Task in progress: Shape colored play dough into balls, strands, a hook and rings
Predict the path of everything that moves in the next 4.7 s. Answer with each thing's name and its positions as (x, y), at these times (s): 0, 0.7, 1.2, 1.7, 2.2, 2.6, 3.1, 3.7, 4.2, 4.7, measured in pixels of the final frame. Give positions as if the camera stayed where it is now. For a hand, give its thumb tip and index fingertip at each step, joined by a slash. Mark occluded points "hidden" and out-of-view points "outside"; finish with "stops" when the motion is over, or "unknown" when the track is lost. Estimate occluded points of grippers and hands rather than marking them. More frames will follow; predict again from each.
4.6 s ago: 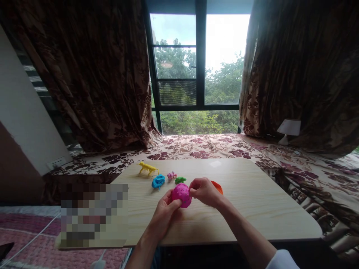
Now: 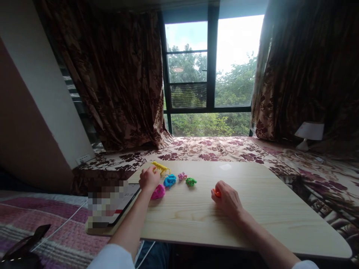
orange play dough: (218, 193) (211, 186) (183, 170) (177, 173) (187, 175) (187, 176) (188, 176) (193, 178) (214, 183) (208, 194)
yellow play dough figure: (159, 167) (162, 160) (154, 170) stops
blue play dough piece: (170, 181) (170, 181) (170, 181) (168, 178) (166, 175) (163, 176) (159, 177) stops
green play dough piece: (191, 182) (191, 182) (180, 174) (173, 177) (181, 179) (181, 181) (182, 181) (183, 179) (179, 183) (179, 183)
small light pink dough piece: (182, 176) (182, 176) (182, 176) (182, 176) (182, 176) (182, 176) (177, 173) stops
left hand: (156, 172)/(156, 168) (162, 162)/(161, 161) (168, 170)/(168, 164) unknown
right hand: (216, 191)/(216, 191) (205, 185)/(207, 186) (180, 175)/(181, 174) (173, 180)/(172, 174) (182, 177)/(181, 177) (185, 180)/(183, 178) (185, 179)/(182, 177) (187, 173)/(186, 173) (210, 168)/(209, 180) (207, 197)/(204, 181)

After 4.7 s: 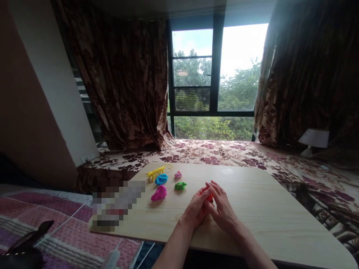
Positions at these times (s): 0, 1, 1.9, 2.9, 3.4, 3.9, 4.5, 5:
orange play dough: (210, 197) (208, 198) (205, 203) (212, 198) (207, 199) (220, 191) (213, 193) (214, 193)
left hand: (210, 190)/(213, 186) (200, 181)/(214, 182) (201, 184)/(205, 195) (213, 183)/(227, 186) (201, 184)/(207, 189) (222, 197)/(219, 185) (216, 194)/(216, 189) (216, 197)/(214, 188)
right hand: (208, 200)/(206, 184) (210, 200)/(208, 191) (220, 193)/(215, 188) (217, 190)/(211, 186) (215, 196)/(211, 188) (225, 187)/(219, 189) (219, 191)/(216, 185) (225, 188)/(217, 192)

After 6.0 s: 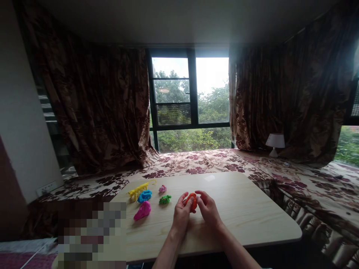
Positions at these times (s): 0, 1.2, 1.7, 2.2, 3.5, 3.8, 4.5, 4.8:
left hand: (192, 198)/(189, 192) (187, 197)/(193, 202) (189, 197)/(193, 197) unknown
right hand: (198, 197)/(195, 194) (193, 206)/(192, 192) (194, 203)/(196, 188) (200, 197)/(198, 200) (195, 206)/(192, 199) (195, 205)/(192, 198) (196, 209)/(193, 207) (198, 206)/(193, 198)

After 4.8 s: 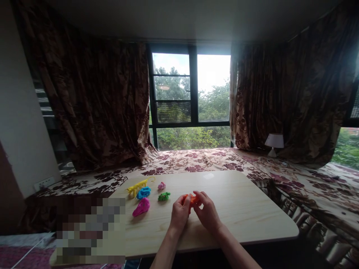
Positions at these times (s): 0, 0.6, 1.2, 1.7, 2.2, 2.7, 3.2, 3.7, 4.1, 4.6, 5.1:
orange play dough: (191, 200) (191, 200) (189, 197) (195, 198) (189, 199) (195, 198) (191, 201) (197, 205) (199, 203) stops
left hand: (192, 196)/(194, 198) (190, 196)/(194, 195) (191, 196)/(194, 196) (193, 196)/(198, 195) (190, 196)/(193, 194) (194, 197)/(197, 193) (190, 196)/(194, 196) (196, 198)/(200, 206) (202, 205)/(204, 202) (202, 205)/(200, 193) (202, 204)/(202, 199)
right hand: (197, 203)/(193, 195) (193, 208)/(191, 196) (195, 206)/(191, 193) (197, 200)/(194, 198) (190, 210)/(190, 191) (201, 195)/(198, 200) (191, 208)/(191, 193) (202, 192)/(202, 202) (207, 189)/(203, 195) (206, 189)/(202, 198) (207, 189)/(201, 188)

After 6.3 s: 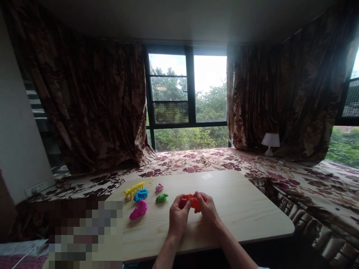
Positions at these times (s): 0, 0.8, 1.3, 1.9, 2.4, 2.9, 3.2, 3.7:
orange play dough: (192, 202) (201, 202) (189, 198) (188, 201) (187, 200) (185, 201) (188, 201) (187, 199)
left hand: (192, 200)/(190, 196) (196, 203)/(197, 200) (194, 201)/(191, 193) (185, 197)/(193, 204) (191, 199)/(190, 194) (186, 197)/(189, 196) (187, 197)/(188, 193) (193, 201)/(189, 192)
right hand: (198, 193)/(192, 198) (204, 189)/(202, 201) (199, 193)/(192, 190) (192, 206)/(190, 194) (194, 203)/(190, 201) (188, 213)/(185, 194) (191, 208)/(187, 197) (194, 206)/(190, 204)

